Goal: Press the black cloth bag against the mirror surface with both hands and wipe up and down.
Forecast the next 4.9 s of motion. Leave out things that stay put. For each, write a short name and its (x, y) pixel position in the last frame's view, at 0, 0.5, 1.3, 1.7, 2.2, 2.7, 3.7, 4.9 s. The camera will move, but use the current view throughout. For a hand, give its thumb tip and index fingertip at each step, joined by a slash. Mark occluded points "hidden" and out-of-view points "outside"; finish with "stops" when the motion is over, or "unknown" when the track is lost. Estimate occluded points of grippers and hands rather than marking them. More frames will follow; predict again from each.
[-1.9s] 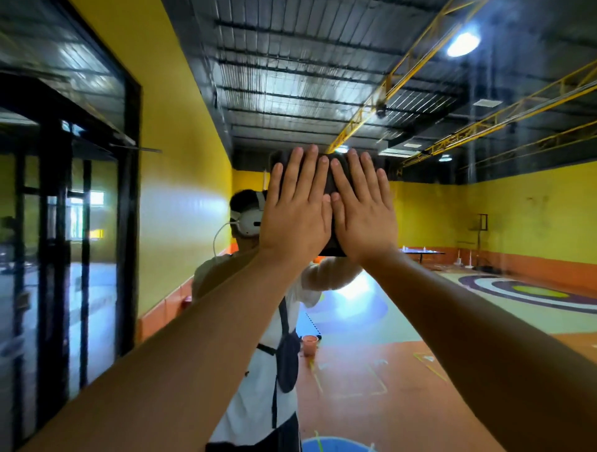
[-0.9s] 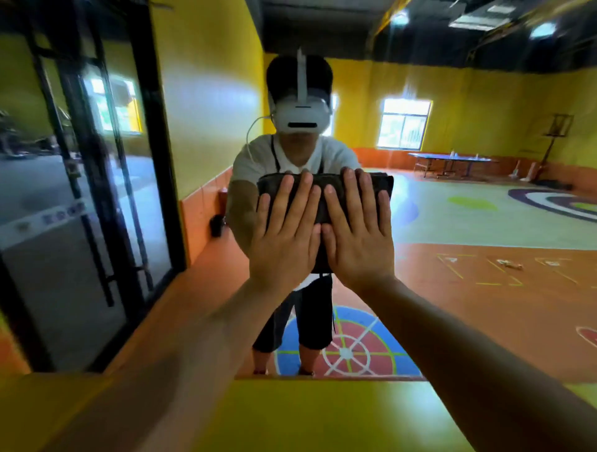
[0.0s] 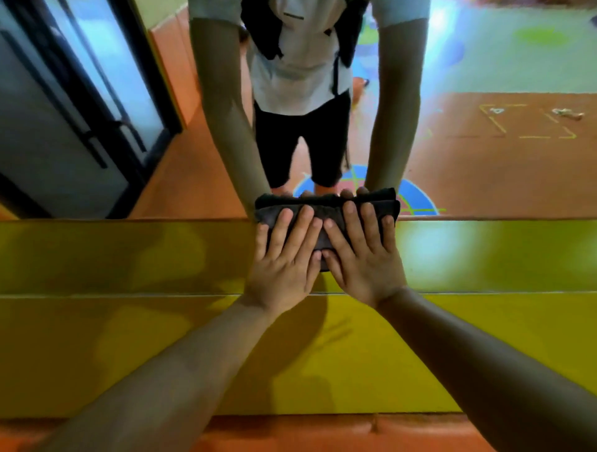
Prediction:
black cloth bag: (326, 231) (317, 272) (370, 278) (401, 240) outside hidden hidden hidden
left hand: (318, 251)/(312, 214) (309, 287)/(305, 262) (357, 291)/(366, 267) (398, 259)/(397, 219) outside unknown
right hand: (325, 248)/(330, 214) (322, 286)/(320, 264) (393, 289)/(378, 269) (431, 252)/(413, 223) outside unknown

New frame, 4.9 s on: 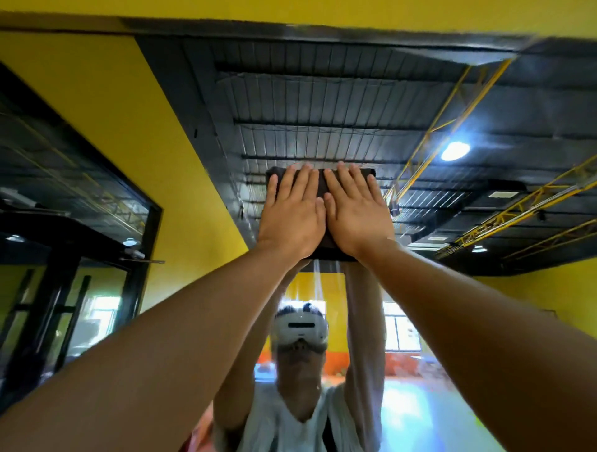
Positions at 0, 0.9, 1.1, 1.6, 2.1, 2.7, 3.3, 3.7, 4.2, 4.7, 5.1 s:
black cloth bag: (322, 212) (327, 304) (328, 339) (330, 437) outside outside outside hidden hidden hidden outside
left hand: (317, 196)/(310, 166) (321, 291)/(313, 253) (320, 326)/(311, 283) (321, 425)/(312, 368) outside outside unknown
right hand: (329, 194)/(330, 168) (336, 292)/(339, 254) (336, 326)/(339, 285) (338, 420)/(343, 369) outside outside unknown

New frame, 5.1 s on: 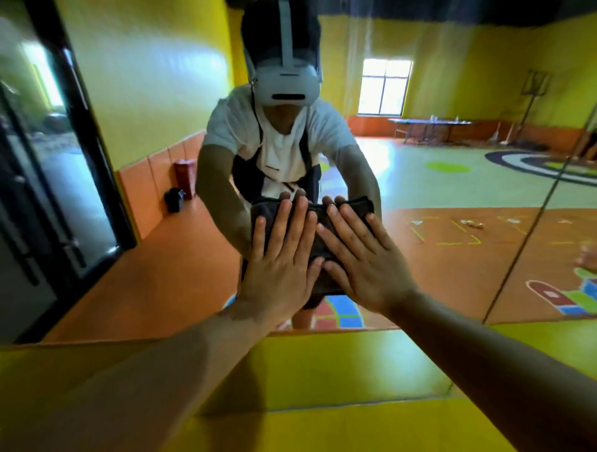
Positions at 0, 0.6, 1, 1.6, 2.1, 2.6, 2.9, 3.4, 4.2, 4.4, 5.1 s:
black cloth bag: (315, 245) outside outside outside outside outside outside outside outside outside (460, 28)
left hand: (318, 253)/(306, 208) outside outside unknown
right hand: (329, 255)/(324, 218) outside outside unknown

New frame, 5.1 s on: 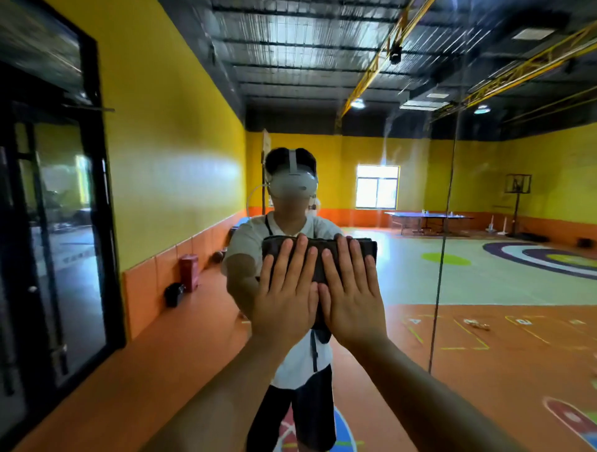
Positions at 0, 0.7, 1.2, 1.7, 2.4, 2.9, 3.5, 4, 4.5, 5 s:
black cloth bag: (319, 282) (311, 393) outside outside outside (373, 446) (379, 297) (390, 168) (404, 53) (409, 4)
left hand: (314, 279)/(307, 244) (304, 398)/(299, 367) outside outside outside outside/(363, 413) (377, 291)/(369, 256) (391, 156)/(385, 118) (410, 29)/outside outside
right hand: (325, 279)/(330, 247) (313, 401)/(315, 368) outside outside outside outside/(380, 425) (390, 294)/(390, 262) (406, 159)/(406, 125) (420, 38)/(419, 3) outside

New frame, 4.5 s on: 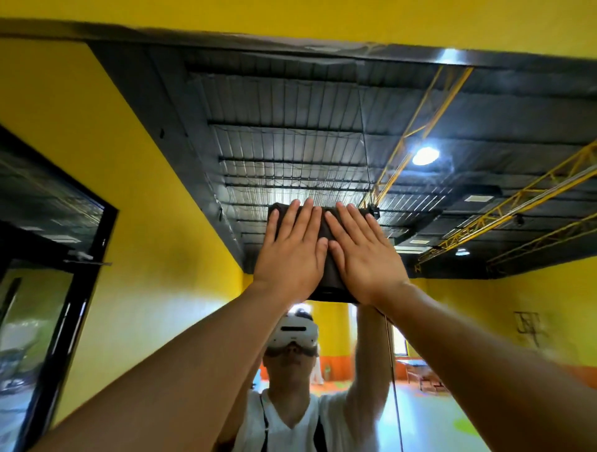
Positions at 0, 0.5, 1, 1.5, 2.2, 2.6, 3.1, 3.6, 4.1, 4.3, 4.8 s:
black cloth bag: (324, 253) (324, 216) (387, 223) (411, 227) (427, 286) (438, 343) outside outside outside outside outside
left hand: (322, 238)/(314, 205) (318, 198)/(316, 171) (389, 210)/(378, 180) (408, 214)/(397, 186) (425, 276)/(411, 241) (431, 337)/(418, 295) outside/(434, 414) outside outside outside unknown
right hand: (333, 243)/(331, 216) (329, 194)/(332, 173) (399, 210)/(393, 187) (428, 211)/(416, 187) (441, 277)/(432, 245) (450, 335)/(442, 296) outside/(461, 416) outside outside outside unknown

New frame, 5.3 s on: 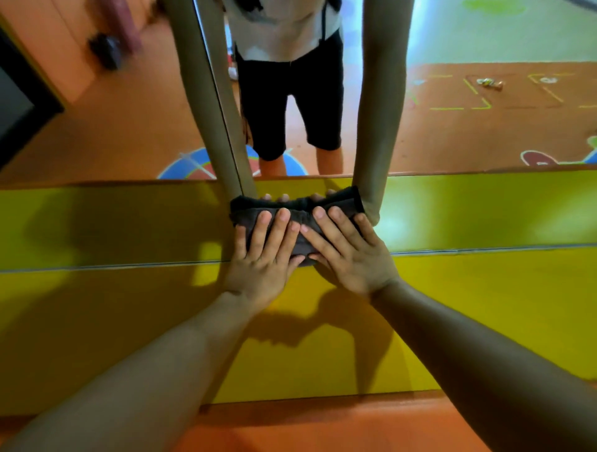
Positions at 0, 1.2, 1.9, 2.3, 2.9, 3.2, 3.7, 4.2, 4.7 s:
black cloth bag: (299, 228) outside hidden hidden hidden hidden hidden hidden hidden
left hand: (301, 252)/(288, 216) outside unknown
right hand: (314, 246)/(308, 217) outside unknown

